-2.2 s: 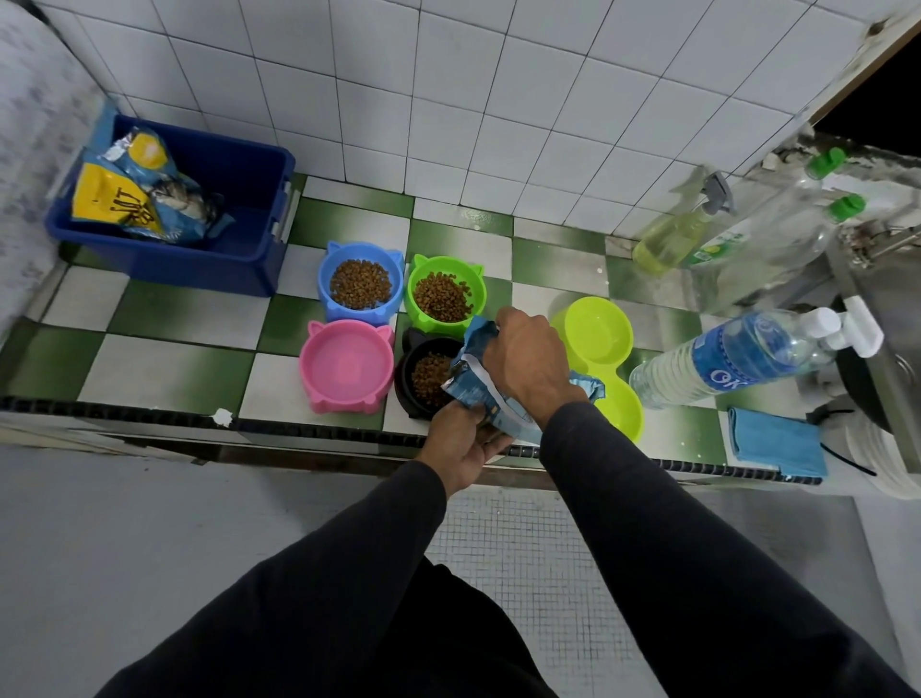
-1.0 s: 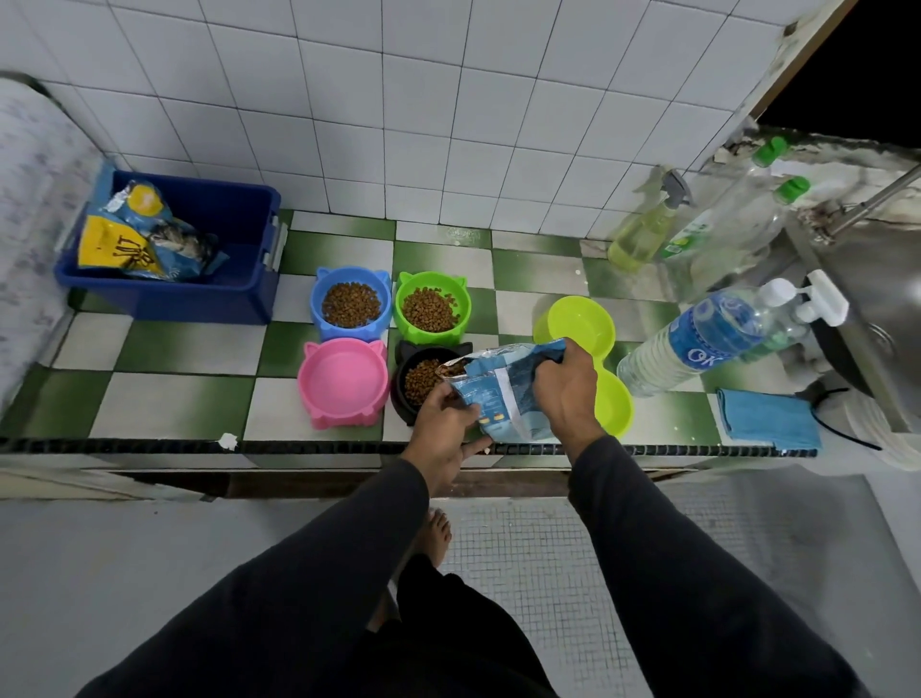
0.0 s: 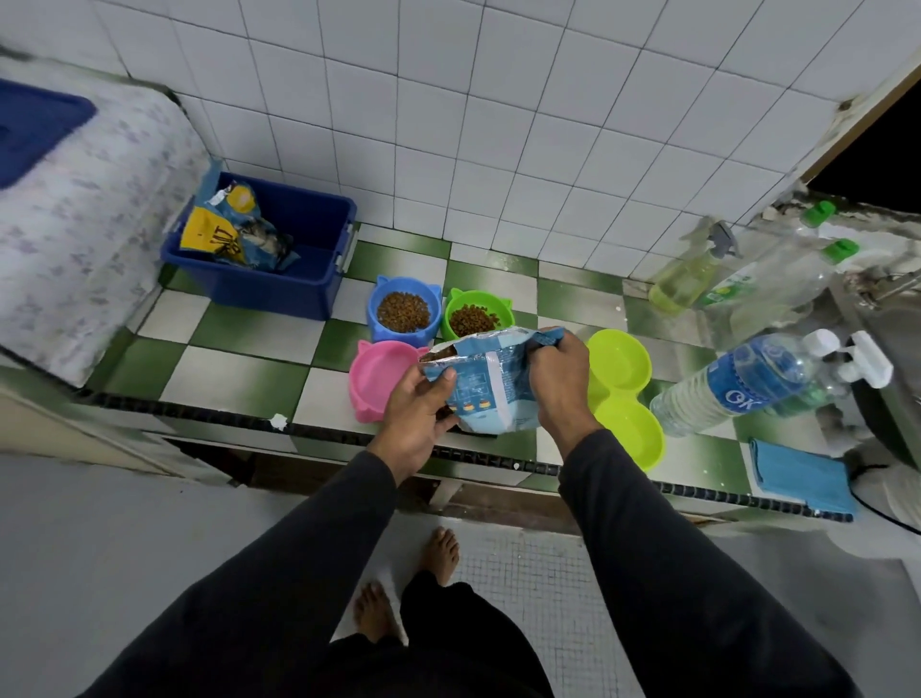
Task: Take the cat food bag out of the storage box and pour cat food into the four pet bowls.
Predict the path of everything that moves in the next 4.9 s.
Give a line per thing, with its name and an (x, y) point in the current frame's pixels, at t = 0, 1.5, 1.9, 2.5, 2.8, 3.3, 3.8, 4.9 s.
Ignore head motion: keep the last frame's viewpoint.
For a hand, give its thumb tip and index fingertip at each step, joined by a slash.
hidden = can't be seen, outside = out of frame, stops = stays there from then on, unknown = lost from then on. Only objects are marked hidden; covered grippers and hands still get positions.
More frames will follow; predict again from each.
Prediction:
light blue cat food bag: (492, 380) (434, 360) stops
left hand: (452, 372)/(453, 360) (434, 386)/(441, 369) (438, 389)/(444, 373) (439, 393)/(442, 376) (442, 396)/(445, 375) (441, 392)/(442, 375) (439, 391)/(442, 377) (432, 386)/(437, 374)
right hand: (532, 363)/(520, 349) (433, 316)/(433, 313) (424, 315)/(431, 314) (411, 319)/(421, 312) (413, 320)/(426, 314) (421, 323)/(430, 319) (419, 320)/(430, 313) (428, 316)/(433, 316)

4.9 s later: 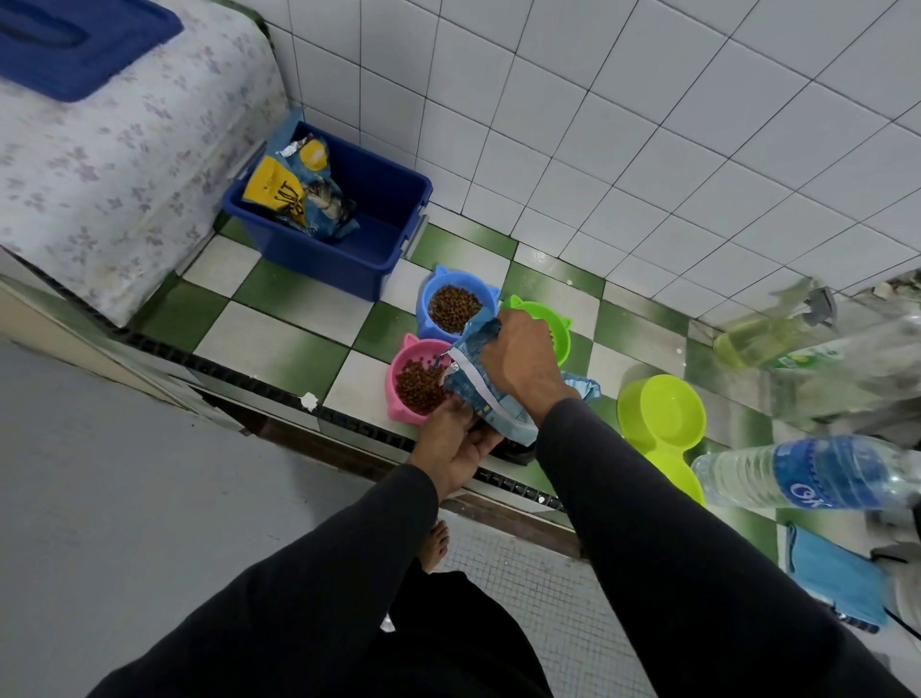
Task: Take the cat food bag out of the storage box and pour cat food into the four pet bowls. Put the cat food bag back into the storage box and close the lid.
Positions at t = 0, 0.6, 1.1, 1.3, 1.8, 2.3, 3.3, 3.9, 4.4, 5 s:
light blue cat food bag: (482, 381) (495, 387) (512, 386) (519, 384) (534, 372) (535, 358) (460, 269) (376, 218) (382, 208) (367, 235)
left hand: (477, 405)/(484, 391) (484, 409)/(485, 386) (482, 407)/(488, 377) (484, 396)/(499, 370) (499, 357)/(515, 344) (515, 313)/(519, 325) (433, 187)/(427, 209) (368, 125)/(354, 115) (386, 120)/(388, 107) (360, 156)/(372, 151)
right hand: (492, 334)/(496, 333) (518, 350)/(510, 349) (561, 362)/(548, 342) (574, 373)/(561, 347) (578, 380)/(580, 352) (584, 365)/(578, 341) (510, 259)/(504, 252) (388, 210)/(385, 192) (362, 177)/(369, 173) (365, 218)/(372, 218)

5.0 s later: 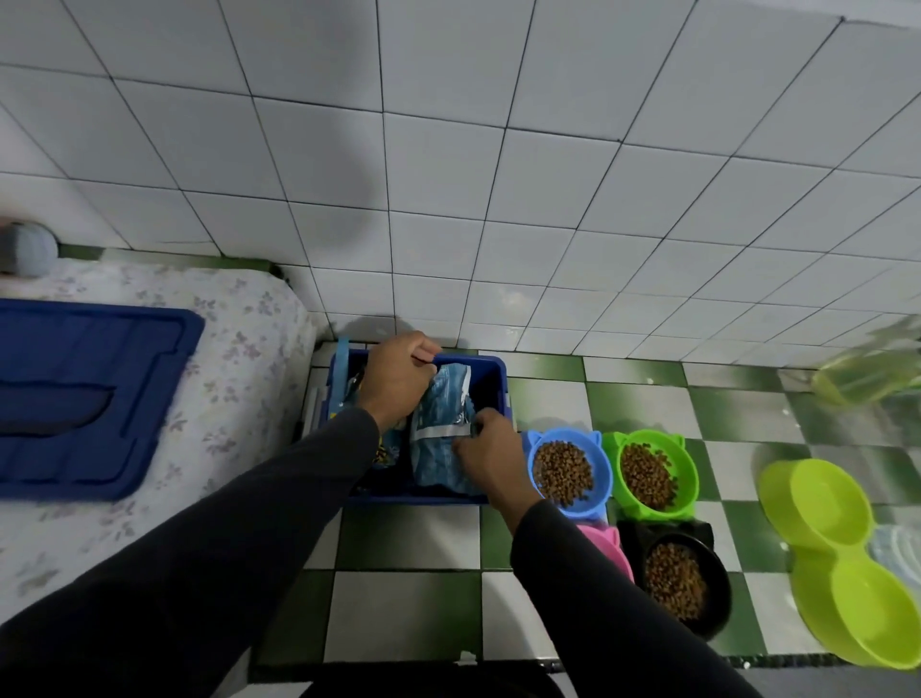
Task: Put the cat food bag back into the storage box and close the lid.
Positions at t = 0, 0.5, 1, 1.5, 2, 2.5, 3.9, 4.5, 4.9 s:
light blue cat food bag: (442, 426) (433, 429) (472, 404) (472, 404) (472, 404) (472, 404) hidden hidden hidden
blue storage box lid: (60, 400) (60, 400) (60, 400) (72, 393) (85, 393) (250, 378) (420, 421) stops
left hand: (425, 369)/(437, 359) (365, 400)/(369, 379) (122, 396)/(88, 349) outside outside (133, 352)/(111, 325) (317, 428)/(317, 404) (325, 408)/(322, 391) (319, 414)/(329, 408)
right hand: (459, 439)/(464, 433) (425, 432)/(436, 364) (238, 438)/(236, 364) (56, 437)/(110, 354) (59, 420)/(124, 352) (271, 366)/(309, 326) (505, 423)/(515, 385) (509, 422)/(515, 414) (495, 430)/(501, 406)

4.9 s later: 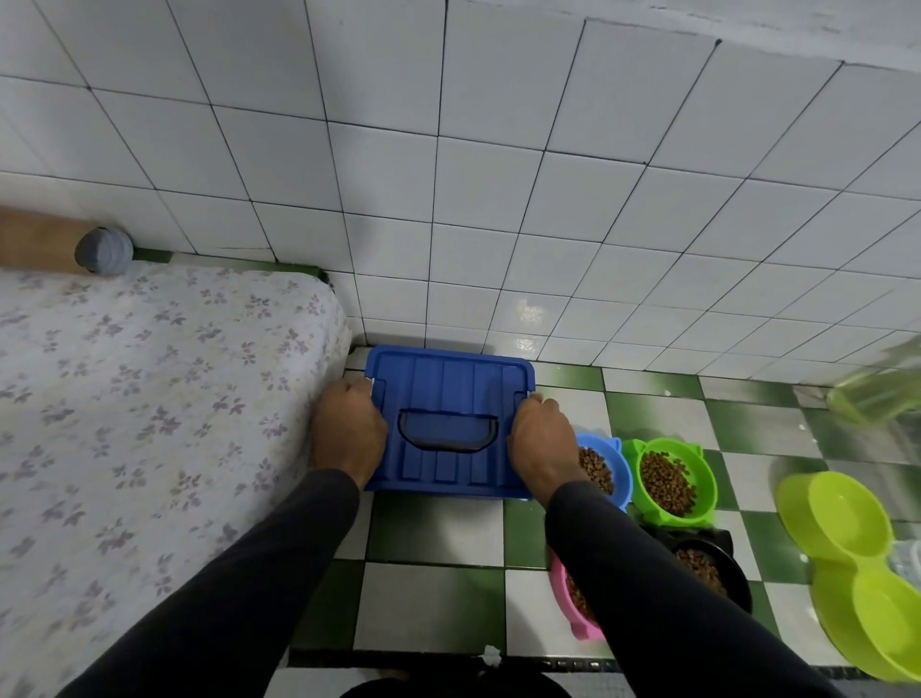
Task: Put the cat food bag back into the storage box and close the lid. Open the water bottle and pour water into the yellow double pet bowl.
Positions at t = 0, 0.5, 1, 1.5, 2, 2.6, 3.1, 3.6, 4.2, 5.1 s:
clear water bottle with blue label: (907, 564) (907, 564) (907, 564) (907, 564) (907, 564) (907, 564) (907, 564) outside outside outside
left hand: (359, 407)/(368, 403) (396, 423)/(384, 404) (406, 422)/(393, 381) (507, 429)/(509, 385) (719, 481)/(715, 438) outside outside outside outside outside
right hand: (522, 430)/(528, 408) (507, 429)/(514, 418) (508, 435)/(525, 398) (606, 450)/(618, 437) (866, 554)/(875, 541) outside outside outside outside outside

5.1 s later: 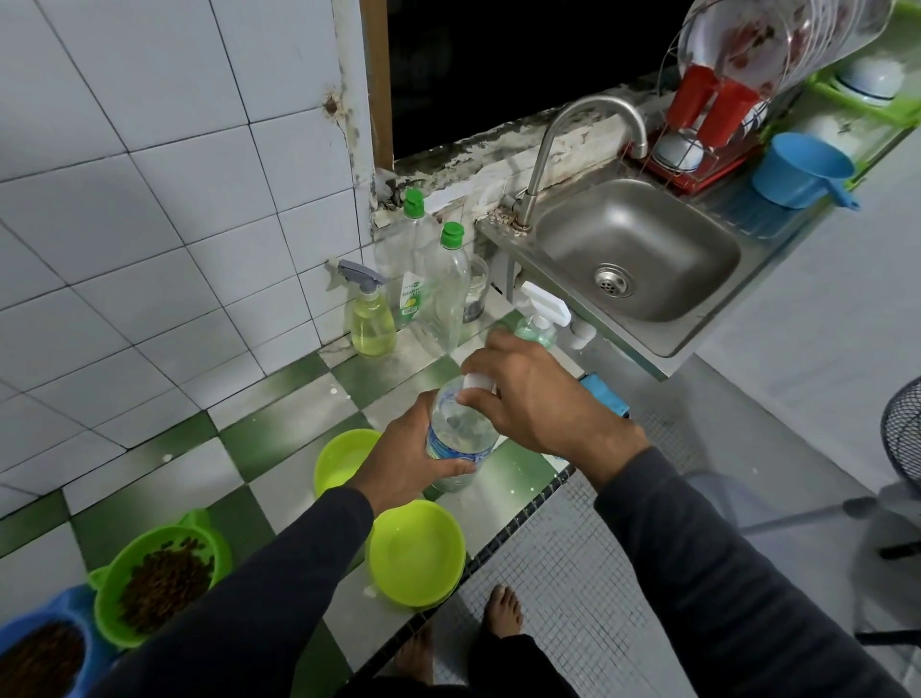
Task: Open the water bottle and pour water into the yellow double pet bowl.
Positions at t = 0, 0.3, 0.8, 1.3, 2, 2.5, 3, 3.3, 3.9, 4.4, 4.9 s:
clear water bottle with blue label: (460, 430) (462, 430) (462, 431) (462, 431) (464, 430) (462, 432) (465, 432) (468, 432) (465, 431) (480, 443) (532, 565)
left hand: (479, 467)/(456, 398) (480, 468)/(458, 398) (480, 471)/(457, 399) (481, 471)/(458, 399) (480, 469)/(456, 400) (480, 472)/(455, 404) (476, 456)/(445, 369) (476, 429)/(465, 369) (472, 424)/(462, 370) (493, 445)/(477, 380) (573, 607)/(542, 534)
right hand: (459, 395)/(469, 380) (450, 404)/(459, 357) (459, 392)/(472, 376) (472, 386)/(470, 366) (481, 512)/(492, 512) (476, 530)/(478, 500) (448, 484)/(474, 451) (444, 468)/(456, 437) (435, 479)/(469, 432) (453, 505)/(484, 451) (531, 653)/(546, 570)

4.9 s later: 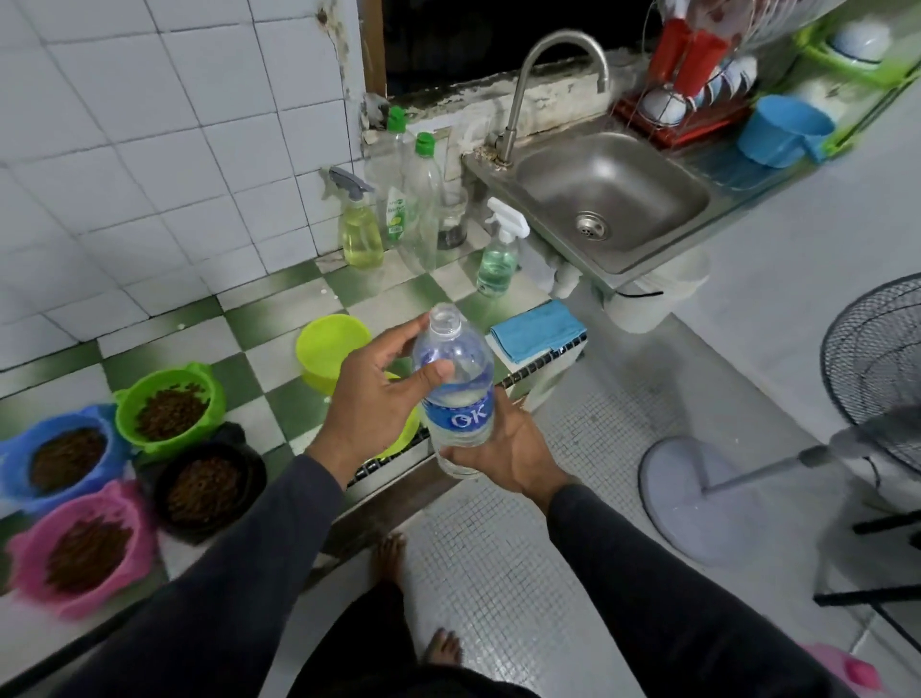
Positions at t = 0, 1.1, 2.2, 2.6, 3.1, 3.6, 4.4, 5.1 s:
clear water bottle with blue label: (456, 396) (448, 477) stops
left hand: (451, 360)/(435, 311) (407, 439)/(404, 426) (398, 435)/(403, 438) stops
right hand: (444, 453)/(467, 400) (452, 530)/(467, 477) (452, 529)/(464, 482) (458, 530)/(466, 482) (458, 531)/(468, 485) (459, 534)/(469, 487) stops

